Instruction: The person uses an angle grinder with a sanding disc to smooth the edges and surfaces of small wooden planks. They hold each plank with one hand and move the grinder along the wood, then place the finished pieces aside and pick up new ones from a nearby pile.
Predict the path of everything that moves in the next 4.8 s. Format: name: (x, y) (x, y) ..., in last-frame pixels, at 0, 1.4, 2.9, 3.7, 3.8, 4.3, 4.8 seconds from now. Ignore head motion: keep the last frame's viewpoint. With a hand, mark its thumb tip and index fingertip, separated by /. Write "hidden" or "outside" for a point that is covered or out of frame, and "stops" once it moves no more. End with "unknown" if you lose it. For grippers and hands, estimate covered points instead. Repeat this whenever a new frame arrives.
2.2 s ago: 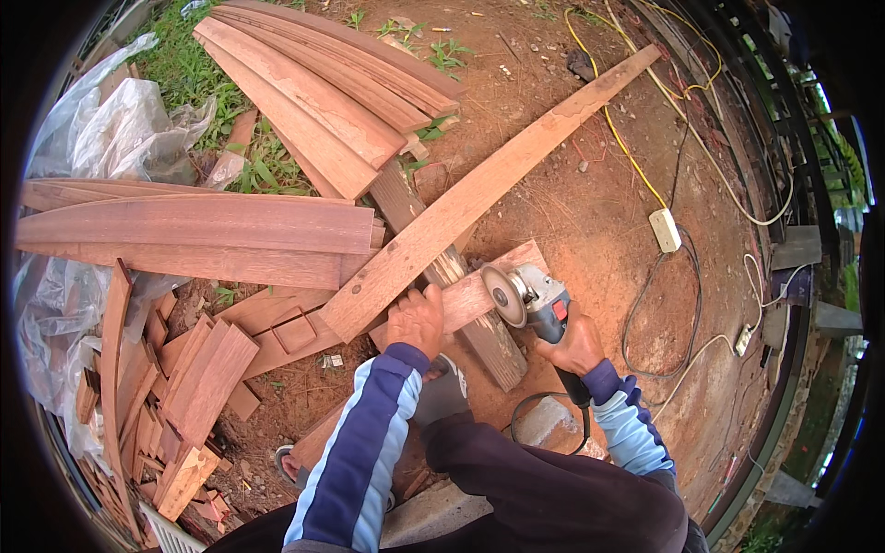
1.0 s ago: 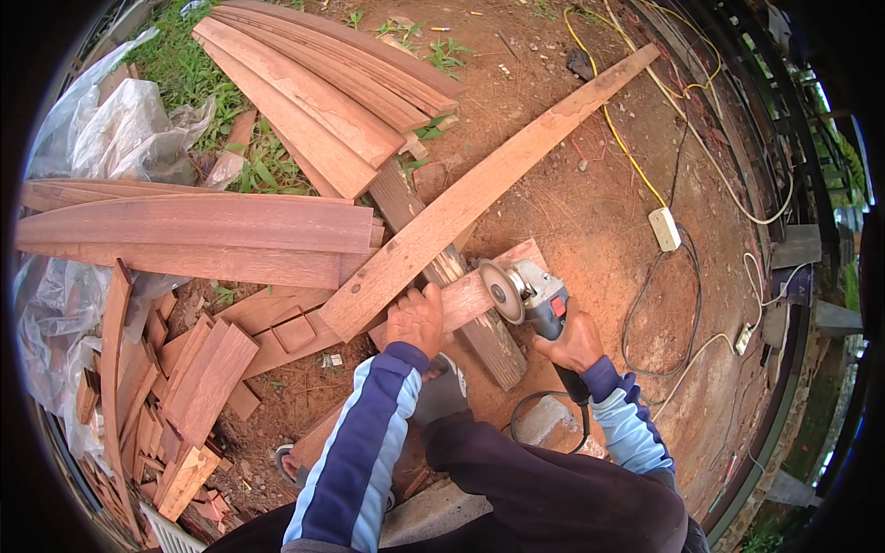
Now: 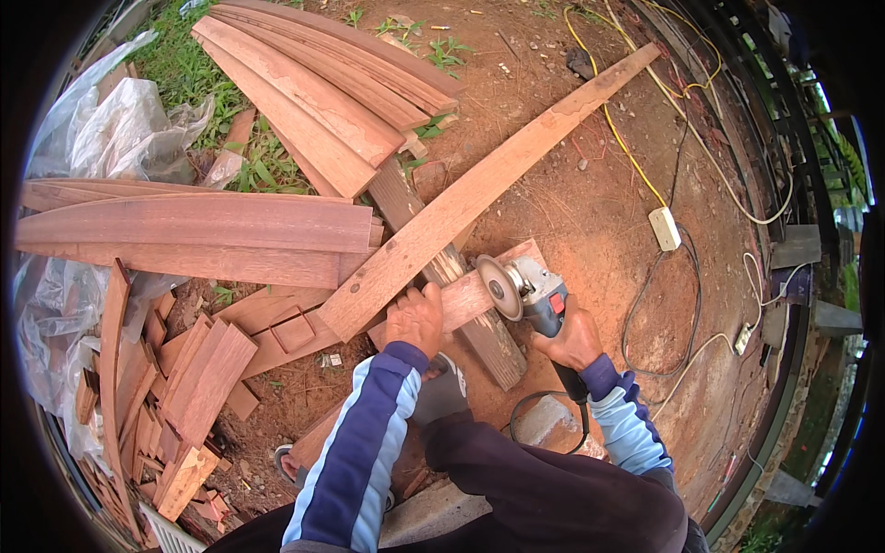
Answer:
angle grinder: (538, 293) (539, 297) (533, 294) (554, 289) (555, 288) (569, 287) (573, 292)
short wooden plank: (454, 300) (454, 299) (454, 301) (450, 306) (451, 305) (395, 364) (337, 433)
left hand: (440, 331)/(424, 300) (440, 332)/(424, 299) (440, 328)/(425, 300) (438, 332)/(422, 298) (437, 332)/(423, 298) (406, 383)/(374, 331) (346, 455)/(309, 412)
right hand: (537, 333)/(562, 307) (537, 337)/(563, 311) (534, 333)/(561, 309) (544, 323)/(572, 305) (545, 322)/(573, 304) (555, 317)/(582, 297) (557, 315)/(573, 299)

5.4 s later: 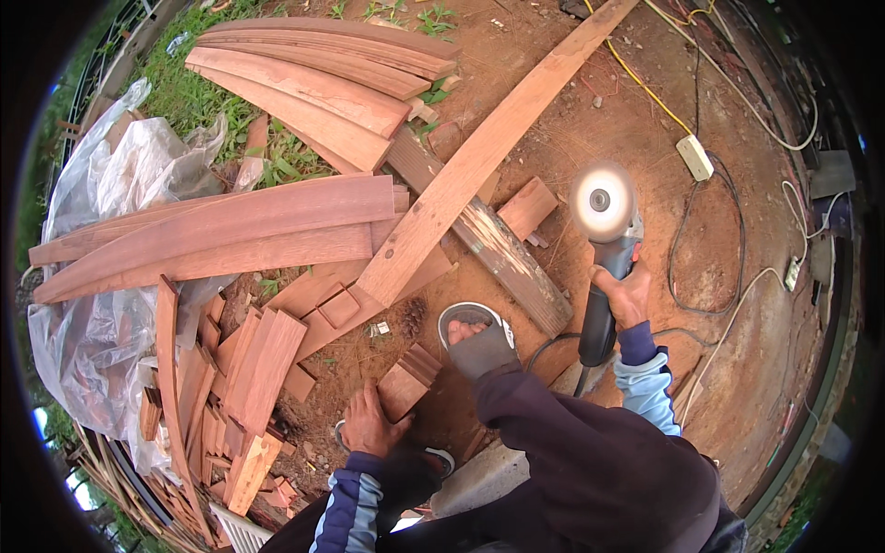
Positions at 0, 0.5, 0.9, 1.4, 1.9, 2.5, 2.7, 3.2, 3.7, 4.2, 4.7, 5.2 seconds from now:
angle grinder: (613, 243) (619, 247) (641, 249) (647, 244) (647, 226) (637, 221) (633, 227) (634, 244) (632, 249) (632, 254) (604, 254) (596, 254)
short wooden plank: (396, 395) (360, 414) stops
small wooden offcut: (527, 207) (527, 207) (527, 207) (529, 221) (279, 377) (283, 490) stops
short wooden plank: (271, 372) (271, 372) (271, 372) (271, 372) (271, 372) (271, 372) (271, 372) (269, 366) (384, 315) (489, 256) stops
left hand: (407, 420)/(368, 382) (439, 357)/(405, 325) (534, 244)/(513, 200) (521, 230)/(539, 192) (292, 381)/(287, 366) (277, 506)/(243, 492) (264, 461)/(240, 438) (286, 402)/(256, 384) (357, 379)/(325, 340) (484, 292)/(459, 251) (489, 286)/(461, 251) (475, 287)/(461, 254)
right hand: (595, 269)/(606, 255) (602, 271)/(612, 261) (623, 269)/(632, 261) (630, 261)/(639, 248) (630, 244)/(632, 246) (620, 240)/(624, 241) (617, 245)/(623, 242) (617, 257)/(625, 248) (615, 269)/(619, 263) (615, 273)/(624, 262) (592, 279)/(610, 256) (586, 289)/(612, 263)

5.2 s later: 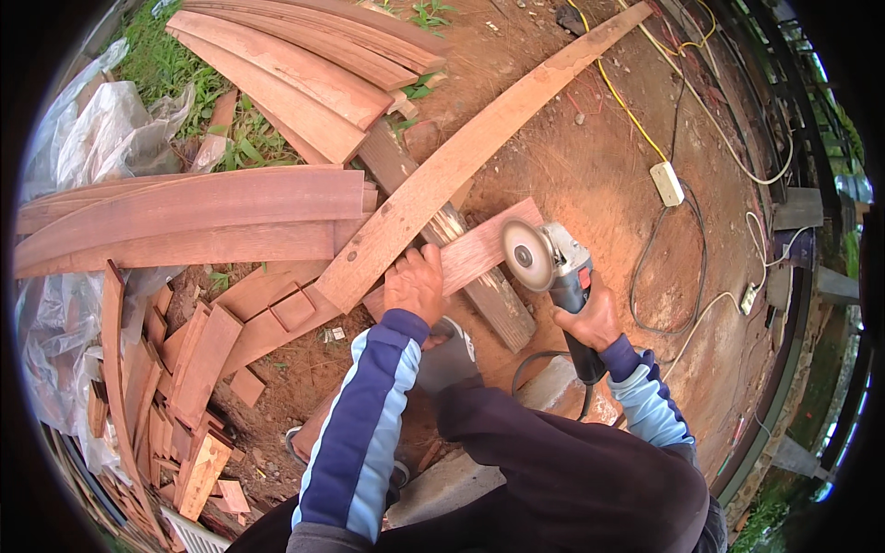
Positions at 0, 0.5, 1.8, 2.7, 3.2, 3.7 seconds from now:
angle grinder: (564, 271) (558, 274) (551, 278) (548, 276) stops

